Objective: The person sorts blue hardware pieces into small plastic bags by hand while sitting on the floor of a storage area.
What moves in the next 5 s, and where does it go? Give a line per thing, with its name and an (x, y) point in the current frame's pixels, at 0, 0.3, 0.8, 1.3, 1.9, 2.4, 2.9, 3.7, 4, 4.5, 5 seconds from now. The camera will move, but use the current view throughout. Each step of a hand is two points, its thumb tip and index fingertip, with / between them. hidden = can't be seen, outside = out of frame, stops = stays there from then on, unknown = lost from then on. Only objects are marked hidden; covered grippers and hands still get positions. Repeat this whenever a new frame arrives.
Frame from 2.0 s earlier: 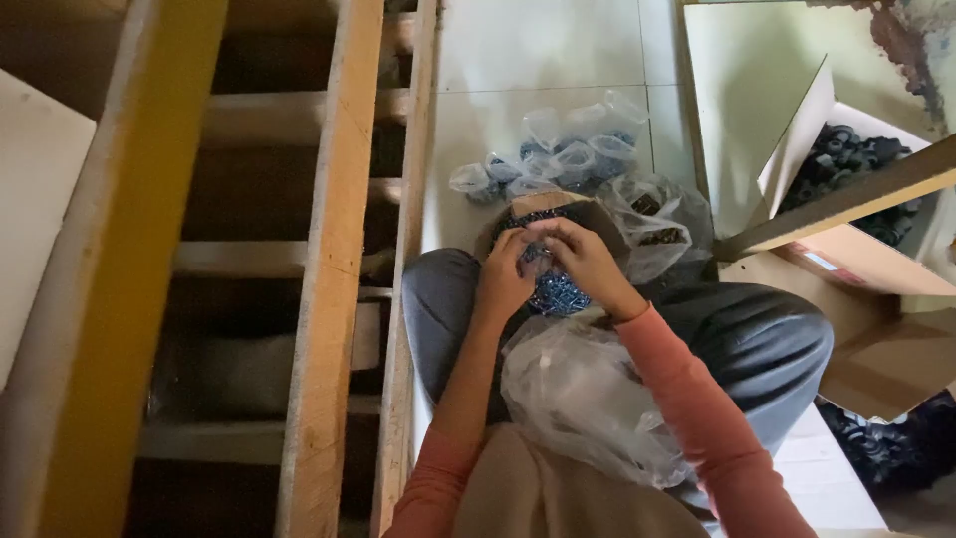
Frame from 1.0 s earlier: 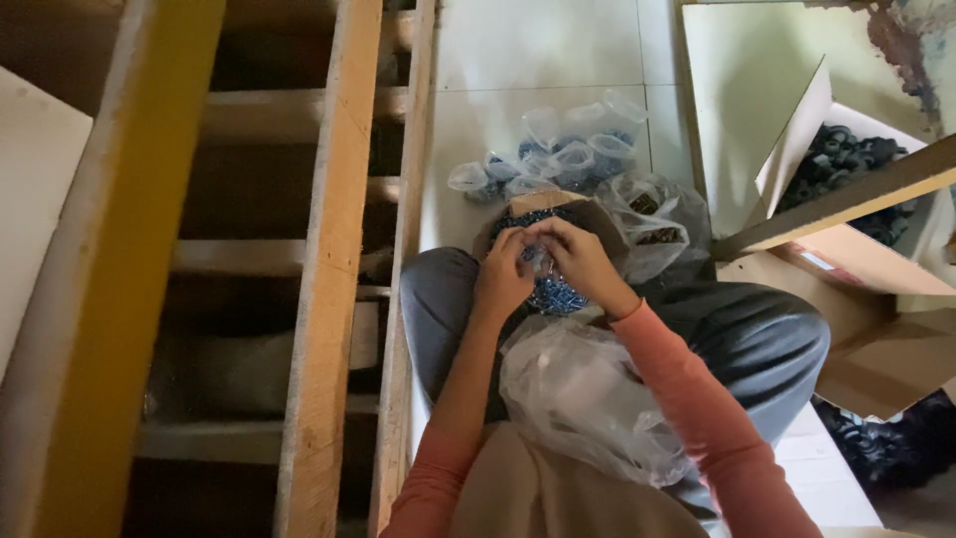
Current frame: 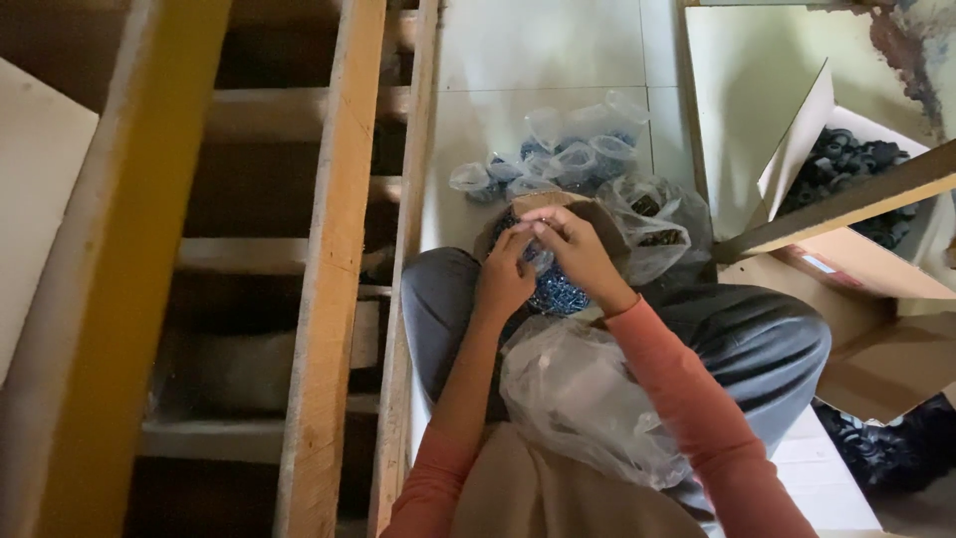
small clear plastic bag: (538, 256) (537, 255) (537, 249) stops
right hand: (539, 227)/(527, 214) (539, 225)/(527, 211) (552, 223)/(538, 198) (552, 218)/(536, 198) (562, 286)/(550, 267) (550, 304)/(548, 285) (550, 292)/(546, 279) (551, 245)/(544, 243) (551, 249)/(543, 255) (565, 239)/(551, 238) (555, 232)/(550, 234)

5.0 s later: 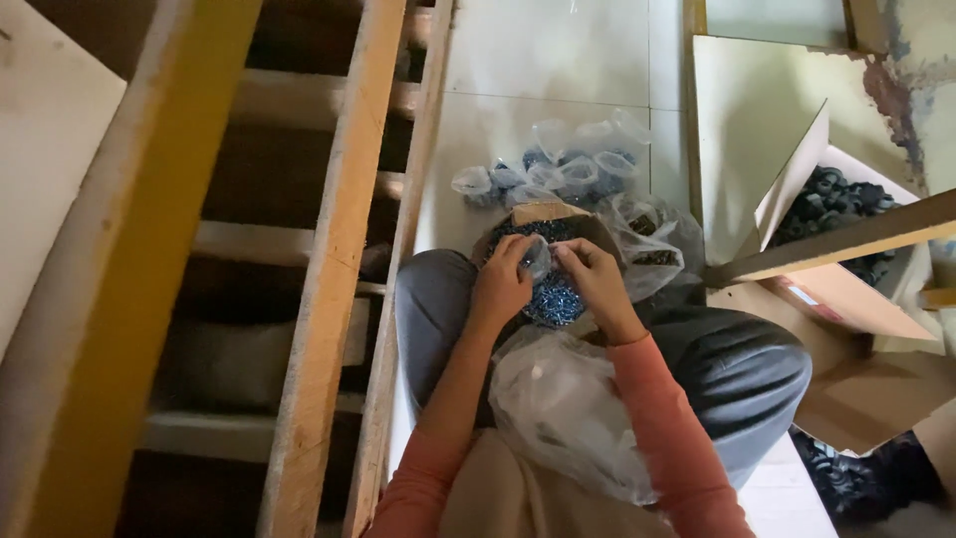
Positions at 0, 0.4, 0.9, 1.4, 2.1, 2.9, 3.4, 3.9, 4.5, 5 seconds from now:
right hand: (555, 248)/(549, 250) (548, 250)/(540, 237) (547, 241)/(548, 234) (581, 258)/(578, 233) (571, 239)/(572, 218) (565, 237)/(553, 209) (555, 242)/(546, 216) (553, 303)/(548, 295) (549, 307)/(550, 298) (548, 286)/(547, 276)

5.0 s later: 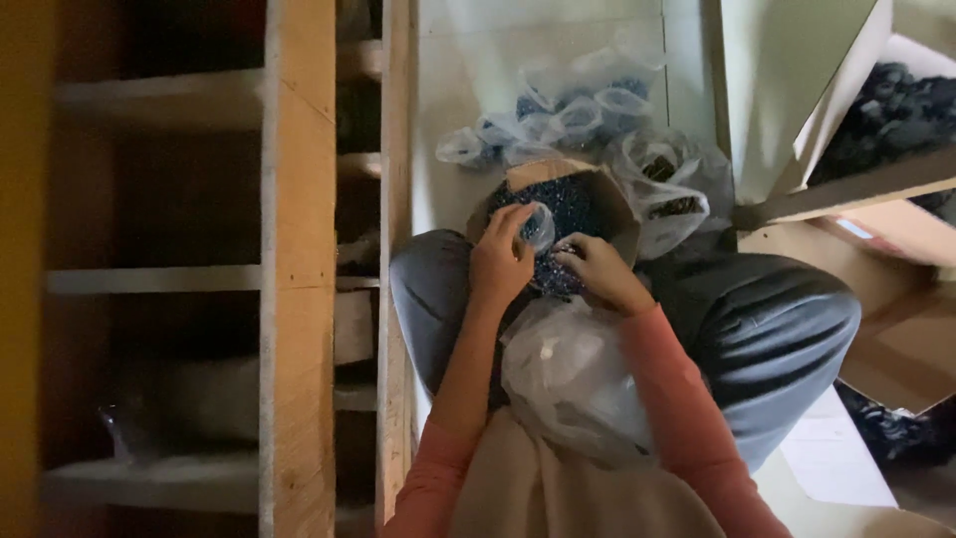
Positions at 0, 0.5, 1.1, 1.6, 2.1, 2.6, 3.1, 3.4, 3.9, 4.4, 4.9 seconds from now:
large crumpled translucent plastic bag: (572, 375) (572, 375) (572, 375) (572, 375) (572, 375) (572, 375) (572, 375) (572, 375) (572, 375) (572, 375) (599, 408)
left hand: (517, 237)/(537, 205) (517, 242)/(538, 206) (520, 241)/(538, 204) (519, 242)/(539, 206) (517, 242)/(536, 205) (520, 232)/(541, 197) (524, 234)/(541, 198) (523, 233)/(545, 198) (523, 235)/(546, 203) (522, 235)/(543, 201) (542, 275)/(566, 251)
right hand: (556, 257)/(555, 244) (588, 232)/(576, 236) (566, 214)/(556, 222) (543, 217)/(536, 201) (570, 288)/(564, 276) (566, 293)/(561, 293) (552, 303)/(545, 292) (550, 309)/(542, 299) (578, 310)/(566, 300) (592, 254)/(593, 210) (571, 369)/(567, 358)

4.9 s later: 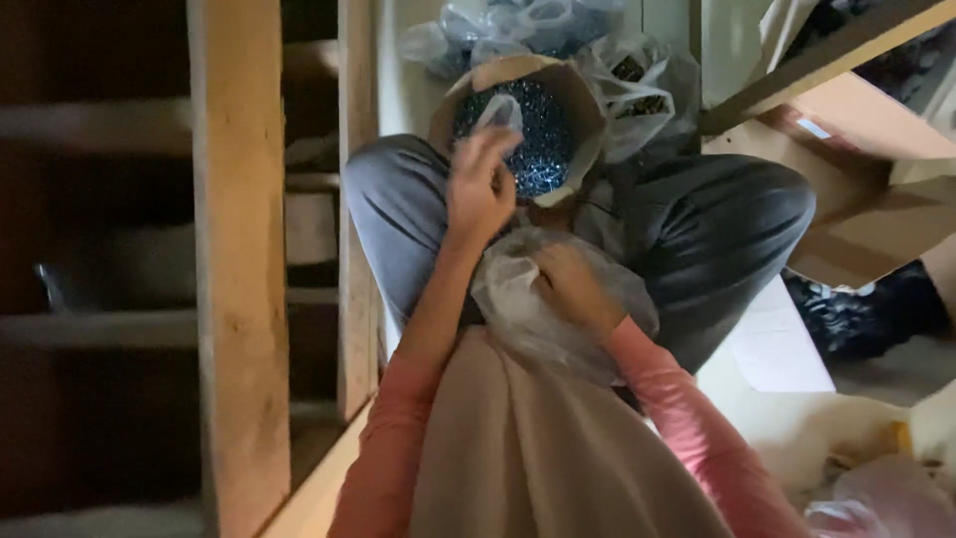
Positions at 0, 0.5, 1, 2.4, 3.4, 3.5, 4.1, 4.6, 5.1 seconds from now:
large crumpled translucent plastic bag: (556, 303) (576, 333) (577, 299) (551, 293) (568, 286) (567, 282) (547, 311) (550, 303) (560, 293)
left hand: (500, 164)/(522, 131) (545, 296)/(544, 288) (555, 296)/(549, 292) (533, 186)/(525, 197) (563, 280)/(558, 287) (564, 280)/(558, 285) (561, 283)/(557, 289) (564, 283)/(555, 288) (568, 283)/(562, 294)
right hand: (533, 275)/(530, 266) (569, 260)/(553, 259) (544, 193)/(539, 190) (541, 214)/(547, 225) (551, 164)/(560, 165) (541, 148)/(549, 150) (538, 217)/(537, 210) (522, 211)/(527, 222) (530, 191)/(520, 200)

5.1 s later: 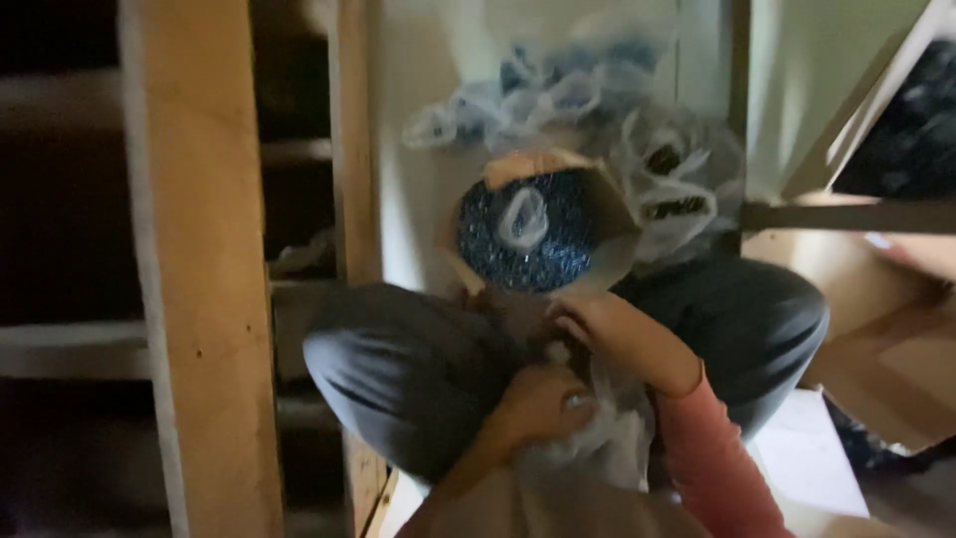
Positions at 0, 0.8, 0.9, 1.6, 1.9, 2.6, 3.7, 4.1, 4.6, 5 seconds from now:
large crumpled translucent plastic bag: (590, 430) (576, 424) (580, 431) (568, 448) (566, 446) (583, 429) (566, 396) stops
left hand: (597, 409)/(589, 410) (590, 407)/(578, 402) (588, 411)/(575, 406) (597, 430)/(573, 428) (603, 421)/(578, 420) (591, 393)/(582, 384) (494, 218)/(494, 231) (486, 218)/(486, 226) (501, 218)/(504, 223) (498, 229)/(510, 225)
right hand: (559, 321)/(547, 325) (569, 306)/(568, 303) (583, 301)/(582, 297) (601, 269)/(605, 263) (605, 250)/(612, 247) (643, 253)/(656, 244) (552, 238)/(552, 231) (571, 206)/(572, 190) (550, 250)/(550, 225) (552, 271)/(546, 234)

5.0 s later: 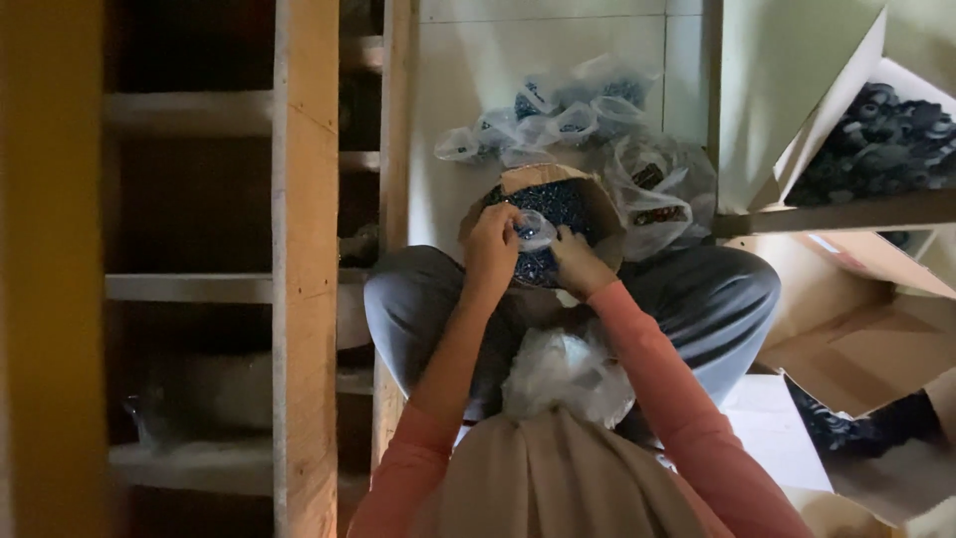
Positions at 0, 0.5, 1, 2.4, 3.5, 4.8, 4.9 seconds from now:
handful of blue screws: hidden (561, 255) (574, 253) (579, 264) (574, 260) stops
left hand: (509, 225)/(519, 221) (509, 232)/(526, 218) (507, 234)/(526, 220) (520, 247)/(539, 223) (524, 247)/(538, 222) (534, 250)/(535, 218) (533, 249)/(534, 219)
right hand: (553, 269)/(548, 237) (545, 267)/(543, 253) (586, 237)/(571, 236) (580, 242)/(569, 228) (572, 246)/(565, 228) (583, 243)/(571, 241) (574, 239)/(565, 237)

